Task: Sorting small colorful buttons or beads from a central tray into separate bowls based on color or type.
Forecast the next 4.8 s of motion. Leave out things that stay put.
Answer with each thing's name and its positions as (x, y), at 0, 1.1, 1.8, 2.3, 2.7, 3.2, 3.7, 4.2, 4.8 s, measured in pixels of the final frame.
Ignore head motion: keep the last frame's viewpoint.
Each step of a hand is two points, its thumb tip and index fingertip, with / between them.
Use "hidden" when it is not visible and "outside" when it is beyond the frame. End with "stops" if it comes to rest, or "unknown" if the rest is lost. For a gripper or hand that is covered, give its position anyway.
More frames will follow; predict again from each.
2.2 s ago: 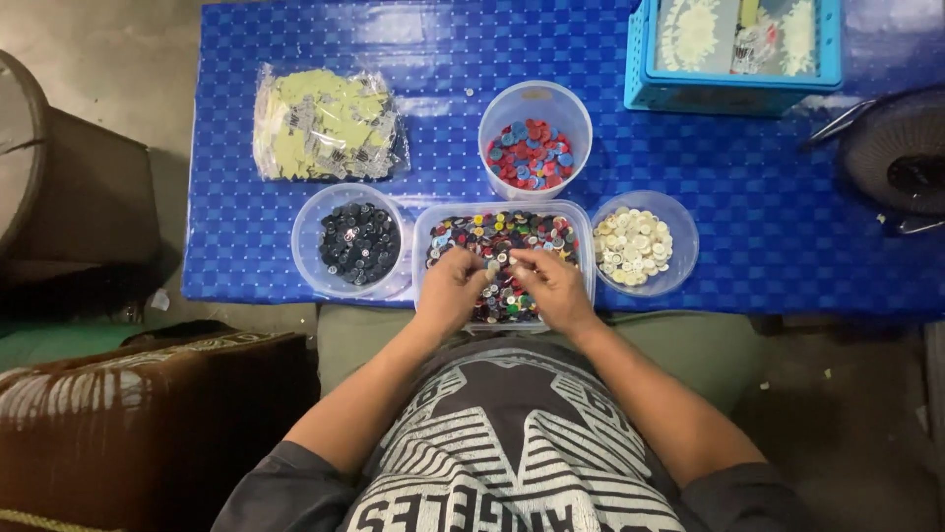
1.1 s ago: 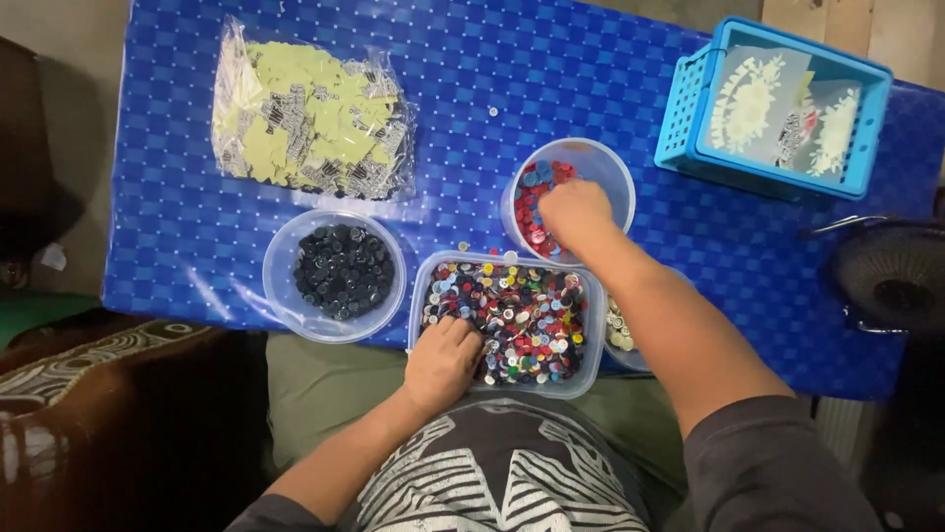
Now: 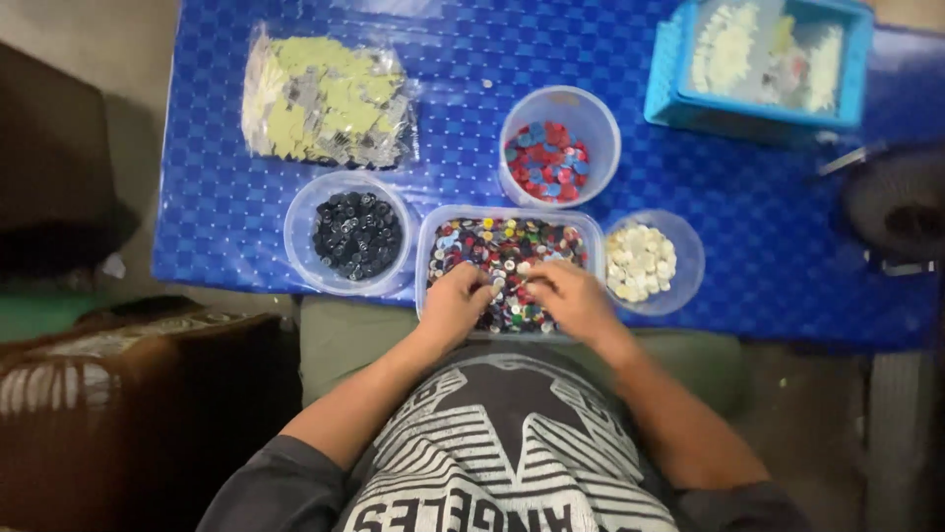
left hand: (493, 290)/(485, 284) (467, 281)/(464, 271) (495, 250)/(480, 220) (489, 264)/(486, 263) (475, 252)/(464, 253) (469, 259)/(469, 253) (488, 258)/(505, 264) (503, 297)/(497, 277) (539, 181)/(535, 164)
right hand: (531, 285)/(526, 276) (536, 288)/(540, 273) (532, 247)/(543, 221) (540, 284)/(530, 281) (554, 271)/(573, 263) (542, 268)/(551, 258) (543, 280)/(547, 260) (546, 283)/(549, 264) (553, 280)/(554, 268)

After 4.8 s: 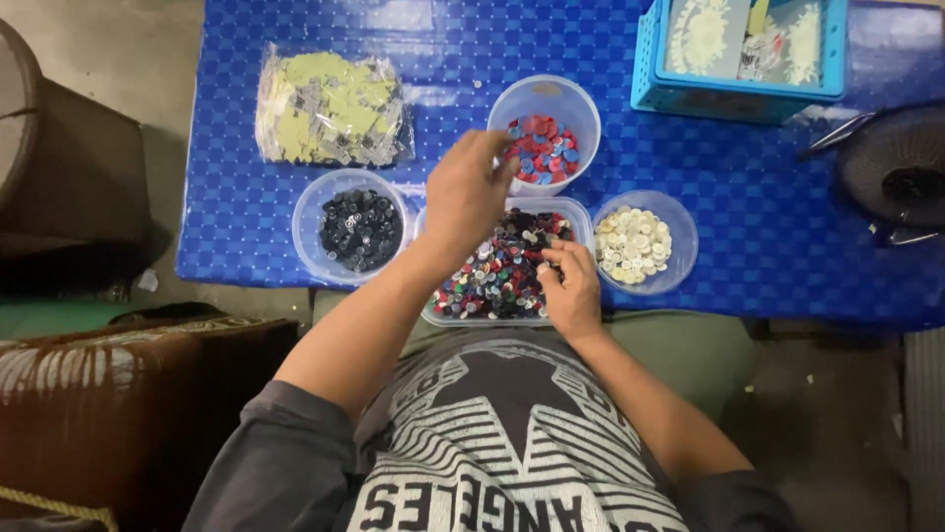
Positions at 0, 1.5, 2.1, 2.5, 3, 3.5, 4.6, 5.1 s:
left hand: (517, 161)/(511, 146) (488, 236)/(499, 241) (483, 236)/(491, 227) (465, 253)/(467, 239) (476, 275)/(472, 258) (477, 283)/(475, 275) (472, 266)/(463, 263) (456, 264)/(459, 265)
right hand: (544, 264)/(545, 252) (532, 234)/(516, 243) (528, 253)/(523, 229) (547, 258)/(535, 245) (541, 272)/(538, 263) (535, 279)/(529, 254) (530, 272)/(536, 260) (528, 274)/(536, 263)

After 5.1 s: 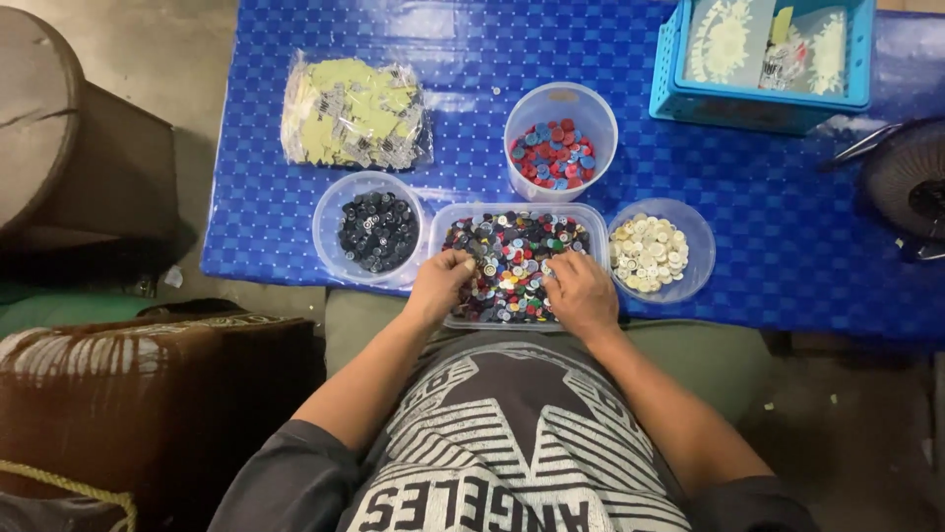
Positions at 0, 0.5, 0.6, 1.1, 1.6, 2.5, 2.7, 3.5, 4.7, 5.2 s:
left hand: (470, 266)/(473, 267) (517, 202)/(509, 203) (520, 194)/(519, 164) (485, 267)/(486, 256) stops
right hand: (541, 277)/(549, 267) (545, 277)/(550, 263) (549, 273)/(554, 255) (551, 275)/(549, 266) (549, 276)/(553, 274) (557, 288)/(564, 283) (549, 277)/(557, 279) (574, 248)/(580, 252) (593, 155)/(588, 147) (589, 154)/(588, 144)

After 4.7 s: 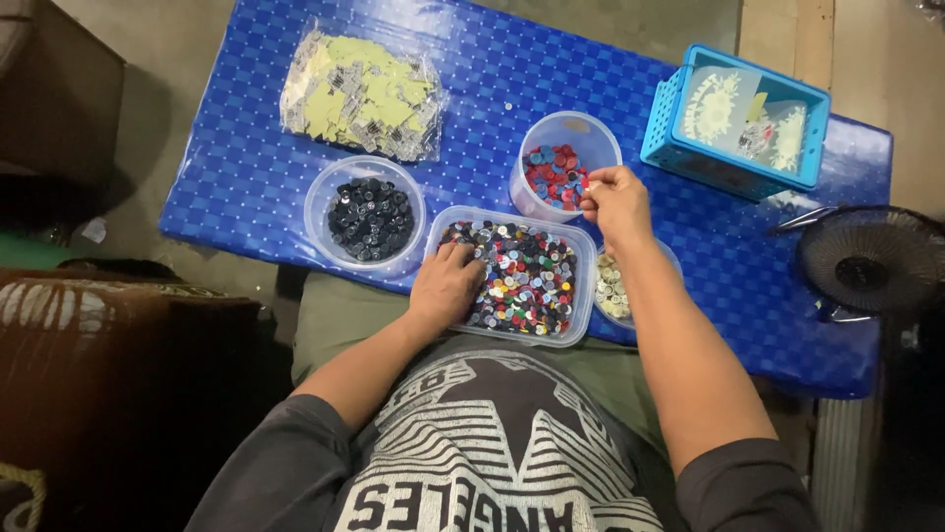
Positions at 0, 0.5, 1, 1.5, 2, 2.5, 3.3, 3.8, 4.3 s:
left hand: (481, 272)/(480, 267) (477, 269)/(477, 265) (478, 263)/(480, 255) (485, 272)/(482, 267) (472, 265)/(475, 254) (480, 277)/(474, 271) (478, 269)/(474, 268) (450, 260)/(457, 239) (462, 251)/(460, 238)
right hand: (595, 184)/(591, 176) (593, 183)/(593, 173) (608, 271)/(603, 261) (503, 290)/(510, 289) (539, 290)/(544, 291) (539, 293)/(543, 295) (646, 292)/(649, 273) (480, 275)/(481, 264) (542, 286)/(546, 292)

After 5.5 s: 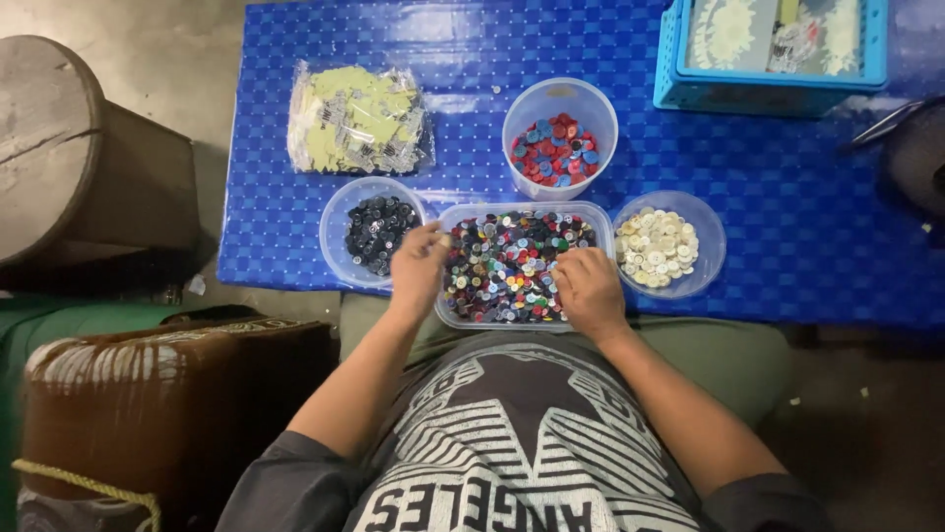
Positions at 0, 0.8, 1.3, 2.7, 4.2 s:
left hand: (448, 242)/(451, 245) (399, 243)/(386, 225) (502, 255)/(502, 226) (487, 249)/(489, 254) (477, 265)/(477, 257)
right hand: (554, 267)/(558, 273) (666, 254)/(660, 243) (542, 256)/(539, 230) (560, 266)/(558, 266) (584, 261)/(576, 258)

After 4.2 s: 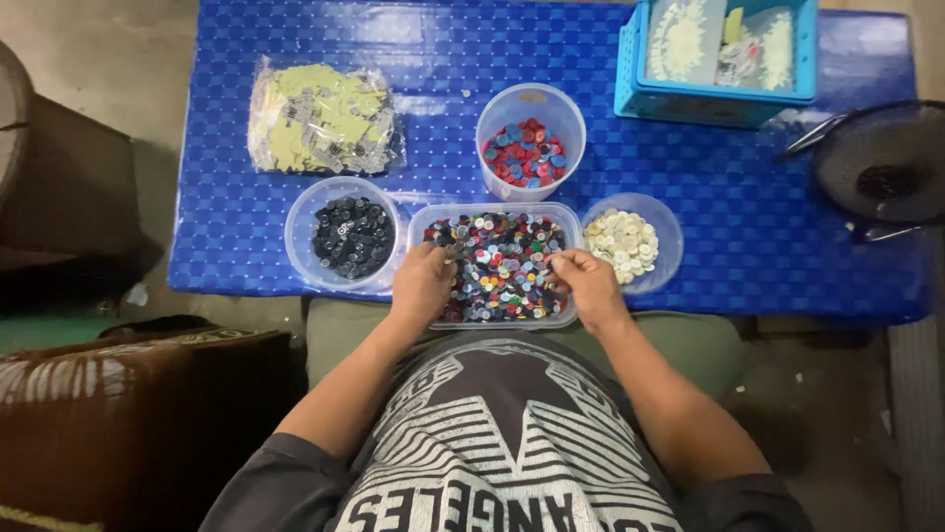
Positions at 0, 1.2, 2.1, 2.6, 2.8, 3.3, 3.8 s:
left hand: (451, 268)/(451, 259) (480, 231)/(474, 234) (472, 251)/(466, 252) (458, 254)/(456, 249) (461, 256)/(459, 248) (524, 244)/(527, 238) (637, 237)/(644, 232)
right hand: (556, 261)/(549, 258) (536, 245)/(536, 241) (530, 257)/(528, 252) (535, 264)/(532, 260) (532, 266)/(529, 264) (501, 285)/(503, 267) (431, 248)/(430, 246)

